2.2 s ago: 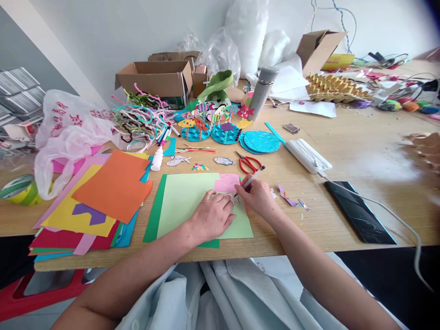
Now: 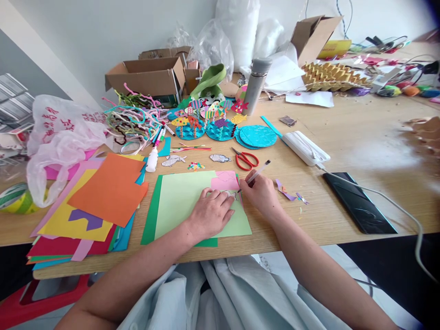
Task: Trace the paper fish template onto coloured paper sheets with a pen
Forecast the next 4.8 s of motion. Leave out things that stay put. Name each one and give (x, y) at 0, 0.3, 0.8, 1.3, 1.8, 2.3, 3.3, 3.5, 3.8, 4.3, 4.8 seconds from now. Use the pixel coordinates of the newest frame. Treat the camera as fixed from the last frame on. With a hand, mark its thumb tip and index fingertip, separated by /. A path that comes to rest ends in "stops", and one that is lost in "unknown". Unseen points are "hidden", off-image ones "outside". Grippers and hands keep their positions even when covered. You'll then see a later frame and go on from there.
clear pen with black tip: (253, 176) (253, 176) (251, 178) (256, 187) (257, 187) (259, 189) (259, 192) (252, 198) (250, 199) (250, 187) (230, 175)
left hand: (234, 210)/(234, 199) (234, 210)/(235, 199) (234, 211)/(235, 198) (234, 211)/(235, 199) (234, 211)/(235, 198) (234, 211)/(235, 199) (234, 211)/(235, 199) (234, 211)/(235, 198) (236, 214)/(236, 198) (236, 221)/(228, 207) (233, 220)/(225, 216)
right hand: (242, 181)/(247, 186) (242, 182)/(247, 188) (239, 184)/(244, 189) (239, 188)/(246, 194) (241, 188)/(248, 195) (242, 190)/(249, 195) (244, 188)/(243, 188) (242, 190)/(236, 189) (241, 191)/(237, 195) (233, 183)/(226, 176) (217, 174)/(223, 186)

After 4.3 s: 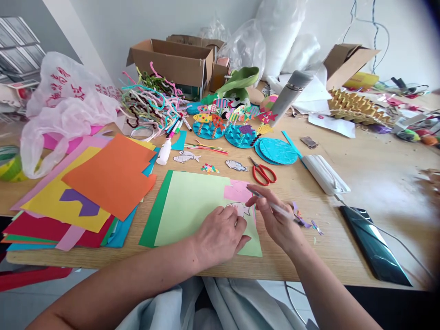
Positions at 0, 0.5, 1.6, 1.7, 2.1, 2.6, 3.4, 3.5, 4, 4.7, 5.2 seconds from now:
clear pen with black tip: (276, 208) (250, 187) (248, 189) (247, 189) (247, 190) (246, 191) (292, 191) (303, 200) (294, 235) (261, 231) (259, 231)
left hand: (249, 239)/(241, 221) (246, 238)/(235, 230) (245, 238)/(235, 230) (245, 237)/(235, 230) (245, 238)/(235, 230) (244, 238)/(237, 228) (247, 239)/(237, 225) (248, 239)/(238, 223) (247, 214)/(239, 214) (244, 201)/(255, 196) (243, 203)/(254, 199)
right hand: (257, 198)/(247, 188) (237, 183)/(239, 197) (234, 186)/(239, 200) (234, 186)/(239, 200) (232, 189)/(237, 201) (231, 190)/(236, 202) (270, 182)/(265, 196) (281, 189)/(274, 203) (276, 228)/(269, 228) (247, 227)/(245, 226) (246, 227)/(245, 226)

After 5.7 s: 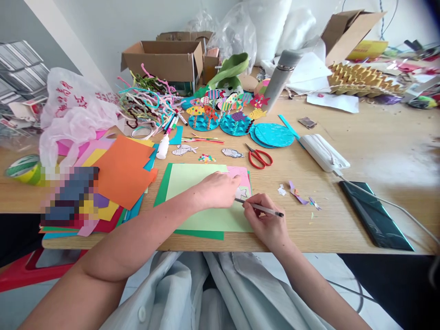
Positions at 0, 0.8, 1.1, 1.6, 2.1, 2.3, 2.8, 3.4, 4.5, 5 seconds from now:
clear pen with black tip: (260, 207) (261, 201) (264, 201) (268, 197) (269, 194) (269, 193) (271, 191) (270, 194) (275, 195) (277, 195)
left hand: (231, 191)/(234, 188) (224, 197)/(235, 197) (229, 197)/(235, 200) (232, 200)/(233, 202) (233, 199)/(235, 200) (234, 201)/(235, 200) (233, 201)/(235, 201) (236, 201)/(239, 201) (236, 200)/(243, 198) (236, 200)/(244, 198)
right hand: (247, 205)/(248, 209) (245, 201)/(249, 204) (247, 201)/(251, 204) (252, 199)/(256, 202) (254, 197)/(257, 199) (254, 196)/(257, 198) (256, 194)/(259, 196) (256, 194)/(259, 198) (260, 196)/(263, 199) (263, 195)/(265, 200)

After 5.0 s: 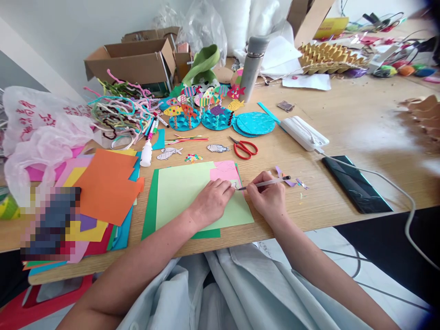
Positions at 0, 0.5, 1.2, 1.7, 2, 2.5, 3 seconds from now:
clear pen with black tip: (264, 183) (265, 182) (274, 185) (250, 187) (247, 186) (247, 184) (250, 188)
left hand: (227, 195)/(234, 191) (227, 196)/(234, 191) (228, 197)/(235, 192) (229, 199)/(236, 192) (229, 197)/(234, 191) (219, 209)/(228, 197) (208, 195)/(217, 182)
right hand: (251, 186)/(254, 190) (251, 185)/(255, 189) (256, 180)/(256, 182) (243, 185)/(239, 186) (242, 186)/(238, 188) (241, 185)/(241, 188) (240, 189)/(242, 192)

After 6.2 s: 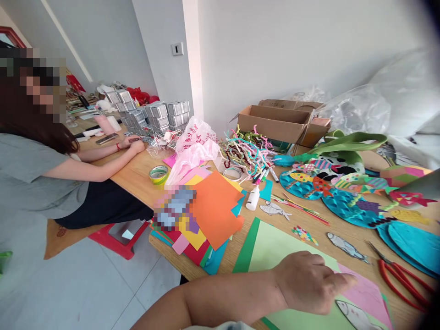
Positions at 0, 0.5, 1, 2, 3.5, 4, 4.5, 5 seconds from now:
clear pen with black tip: hidden hidden outside outside outside outside (439, 302) (414, 265)
white paper fish template: hidden hidden (358, 321) (356, 318) (356, 318) (359, 316) (359, 257) (347, 244)
left hand: (333, 287)/(352, 278) (328, 286)/(349, 275) (321, 282)/(348, 275) outside outside outside outside outside

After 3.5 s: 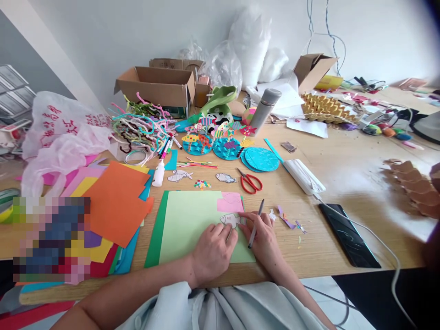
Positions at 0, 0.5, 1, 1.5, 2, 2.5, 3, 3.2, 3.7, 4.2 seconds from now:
clear pen with black tip: (256, 225) (256, 225) (252, 188) (246, 173) (276, 247) (269, 254) (266, 252) (266, 252) (270, 254) hidden
white paper fish template: (231, 219) (231, 217) (228, 182) (224, 176) stops
left hand: (230, 245)/(235, 232) (229, 245)/(237, 230) (227, 246)/(229, 245) (229, 246)/(229, 246) (227, 246)/(227, 245) (222, 264)/(219, 250) (213, 272)/(213, 250) (213, 270)/(212, 251) (214, 272)/(210, 256) (105, 224)/(98, 211)
right hand: (243, 225)/(240, 215) (246, 225)/(241, 217) (238, 192)/(238, 186) (234, 178)/(236, 172) (254, 246)/(255, 233) (248, 256)/(250, 240) (245, 262)/(246, 241) (245, 261)/(246, 242) (250, 259)/(249, 243) unknown

